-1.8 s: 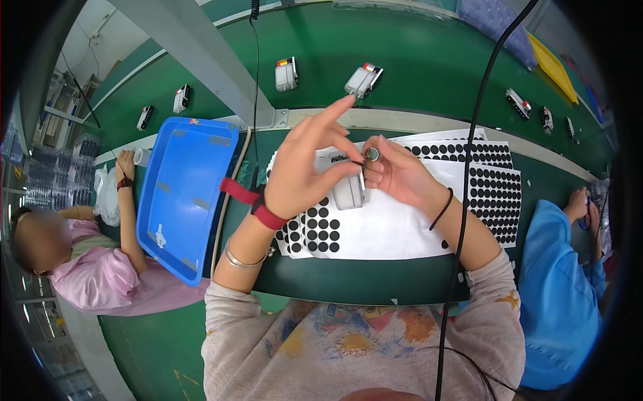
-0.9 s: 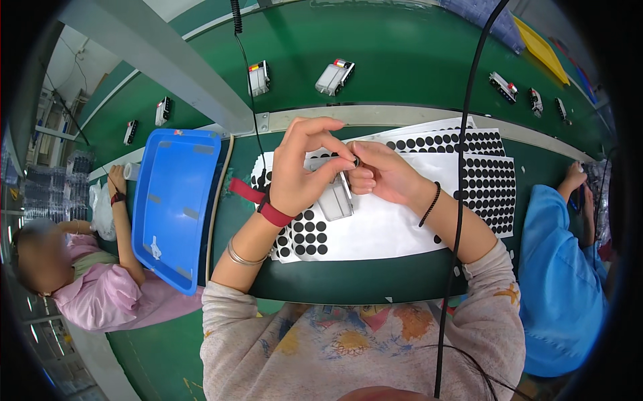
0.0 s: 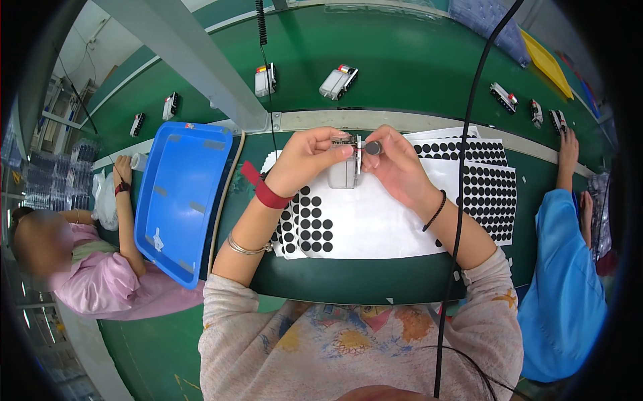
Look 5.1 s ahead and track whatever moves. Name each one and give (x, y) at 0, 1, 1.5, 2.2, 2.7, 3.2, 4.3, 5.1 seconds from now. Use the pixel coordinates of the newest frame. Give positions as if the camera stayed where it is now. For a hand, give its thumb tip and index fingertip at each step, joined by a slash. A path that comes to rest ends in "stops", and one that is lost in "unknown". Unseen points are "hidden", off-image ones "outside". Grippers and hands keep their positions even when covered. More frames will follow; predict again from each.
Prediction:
clear plastic module with battery: (345, 163) (375, 154) (359, 144) (358, 162) (359, 155) (357, 153) (368, 154) (368, 154)
round black sticker: (373, 148) (364, 151) (360, 153) (345, 149) hidden hidden hidden hidden
left hand: (348, 155)/(353, 142) (387, 195)/(385, 153) (367, 160)/(355, 140) (369, 163)/(356, 136) (350, 144)/(353, 130) (348, 145)/(343, 130) (362, 154)/(361, 135) (365, 151)/(351, 142)
right hand: (388, 136)/(370, 142) (366, 162)/(371, 120) (396, 147)/(370, 112) (359, 168)/(356, 140) (364, 156)/(368, 137) (365, 157)/(374, 140) (371, 155)/(377, 135) (371, 160)/(378, 139)

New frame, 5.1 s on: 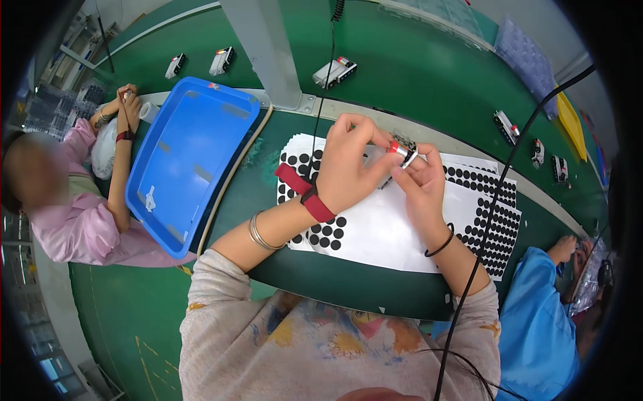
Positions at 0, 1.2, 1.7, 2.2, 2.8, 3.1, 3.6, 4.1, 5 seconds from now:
clear plastic module with battery: (394, 160) (408, 168) (404, 179) (410, 187) (394, 181) (400, 189) (389, 187) (384, 79) (379, 78)
clear plastic module with battery: (505, 127) (505, 127) (505, 127) (505, 127) (505, 127) (505, 127) (505, 127) (505, 127) (414, 114)
left hand: (392, 157)/(382, 145) (401, 175)/(412, 148) (398, 187)/(409, 164) (405, 198)/(412, 171) (403, 183)/(406, 136) (371, 181)/(368, 136) (197, 193)/(190, 180) (314, 233)/(315, 201) (331, 192)/(344, 183)
right hand: (395, 167)/(405, 148) (410, 174)/(411, 151) (403, 191)/(398, 157) (430, 190)/(381, 168) (430, 155)/(386, 145) (421, 166)/(396, 160) (420, 143)/(400, 148) (378, 59)/(394, 62) (440, 95)/(438, 100)

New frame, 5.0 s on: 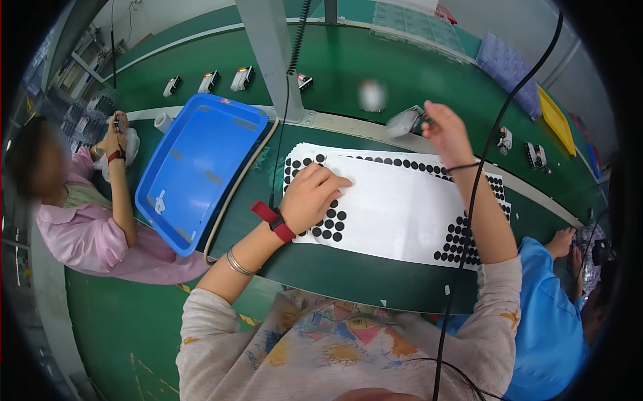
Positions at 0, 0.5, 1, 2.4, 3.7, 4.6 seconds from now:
clear plastic module with battery: (406, 122) (364, 168) (384, 172) (382, 173) (398, 153) (404, 144)
left hand: (337, 194)/(348, 185) (334, 193)/(331, 189) (377, 164)/(377, 154) (377, 152)/(369, 133) (386, 140)/(379, 129) (386, 147)/(386, 134)
right hand: (428, 107)/(427, 112) (395, 158)/(380, 150) (389, 158)/(373, 157) (390, 162)/(380, 158) (378, 167)/(389, 134) (392, 156)/(396, 132)

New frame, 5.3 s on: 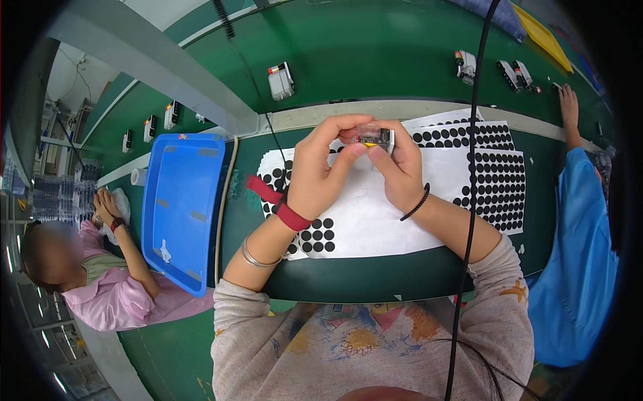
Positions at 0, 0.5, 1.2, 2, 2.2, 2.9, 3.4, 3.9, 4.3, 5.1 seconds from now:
clear plastic module with battery: (372, 140) (371, 61) (361, 64) stops
clear plastic module with battery: (465, 66) (465, 66) (407, 73) (350, 206) (322, 197) (334, 196) (331, 190) (338, 192) (351, 195) (350, 195)
round black sticker: hidden hidden hidden hidden hidden (304, 194) (308, 162) (351, 163) stops
left hand: (361, 146)/(364, 118) (348, 199)/(351, 162) (347, 201)/(336, 198) (296, 192)/(300, 181) (296, 199)/(294, 187) (300, 199)/(300, 188) (306, 170)/(302, 157) (341, 164)/(342, 156) (336, 163)/(334, 156) (342, 160)/(343, 150)
right hand: (369, 147)/(365, 123) (359, 48)/(373, 48) (412, 63)/(416, 53) (357, 148)/(346, 166) (352, 156)/(337, 163) (357, 146)/(339, 161) (355, 145)/(340, 155) stops

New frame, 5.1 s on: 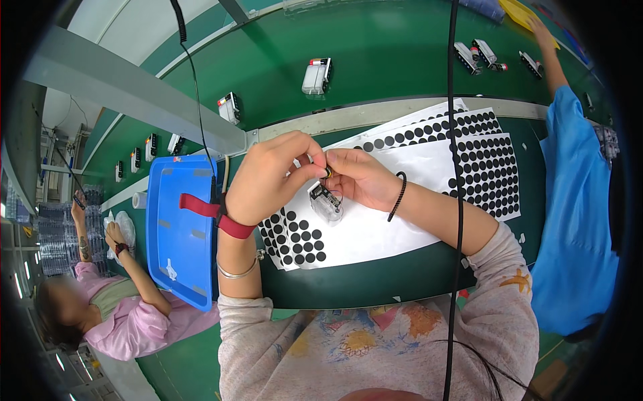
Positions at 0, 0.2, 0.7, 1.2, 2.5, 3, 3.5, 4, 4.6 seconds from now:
clear plastic module with battery: (327, 203) (327, 201) (328, 201) (332, 198) (305, 188) (310, 195) (316, 203) (319, 209) (318, 184)
round black sticker: (327, 172) (325, 171) (327, 170) (328, 170) (331, 202) (337, 210) (335, 217) (339, 229) hidden
left hand: (317, 169)/(316, 160) (314, 168)/(313, 160) (318, 172)/(316, 164) (322, 167)/(314, 149) (311, 193)/(307, 174) (327, 199)/(306, 177) (327, 198)/(309, 182) (340, 214)/(328, 190) (304, 183)/(298, 178)
right hand: (330, 149)/(319, 167) (331, 148)/(318, 166) (331, 147)/(318, 166) (332, 155)/(322, 168) (328, 192)/(312, 167) (334, 195)/(328, 180) (332, 205)/(325, 186) (346, 217)/(317, 195) (330, 175)/(310, 160)

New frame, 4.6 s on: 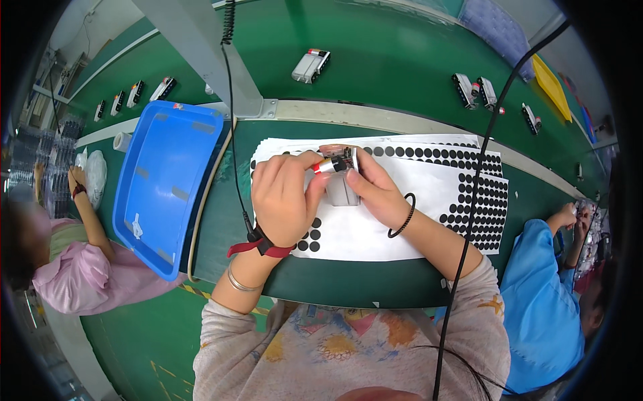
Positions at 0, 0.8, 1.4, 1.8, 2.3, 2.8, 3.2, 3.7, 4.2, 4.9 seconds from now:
clear plastic module with battery: (343, 176) (335, 170) (337, 179) (351, 203) (341, 200) (359, 70) stops
clear plastic module with battery: (463, 90) (463, 90) (463, 90) (463, 90) (463, 90) (463, 90) (463, 90) (456, 86) (350, 221) (370, 218)
left hand: (318, 170)/(314, 162) (331, 172)/(325, 154) (343, 188)/(333, 168) (358, 212)/(350, 177) (349, 199)/(342, 156) (320, 199)/(326, 188) (326, 202)/(331, 193) (316, 205)/(321, 193) (296, 211)/(295, 208) (346, 191)/(343, 181)
right hand: (347, 169)/(327, 147) (335, 184)/(339, 139) (343, 195)/(343, 153) (353, 219)/(349, 184) (352, 209)/(342, 173) (365, 51)/(373, 53) (442, 68)/(456, 65) (442, 91)/(446, 79) (376, 166)/(353, 165) (356, 166)/(344, 172)

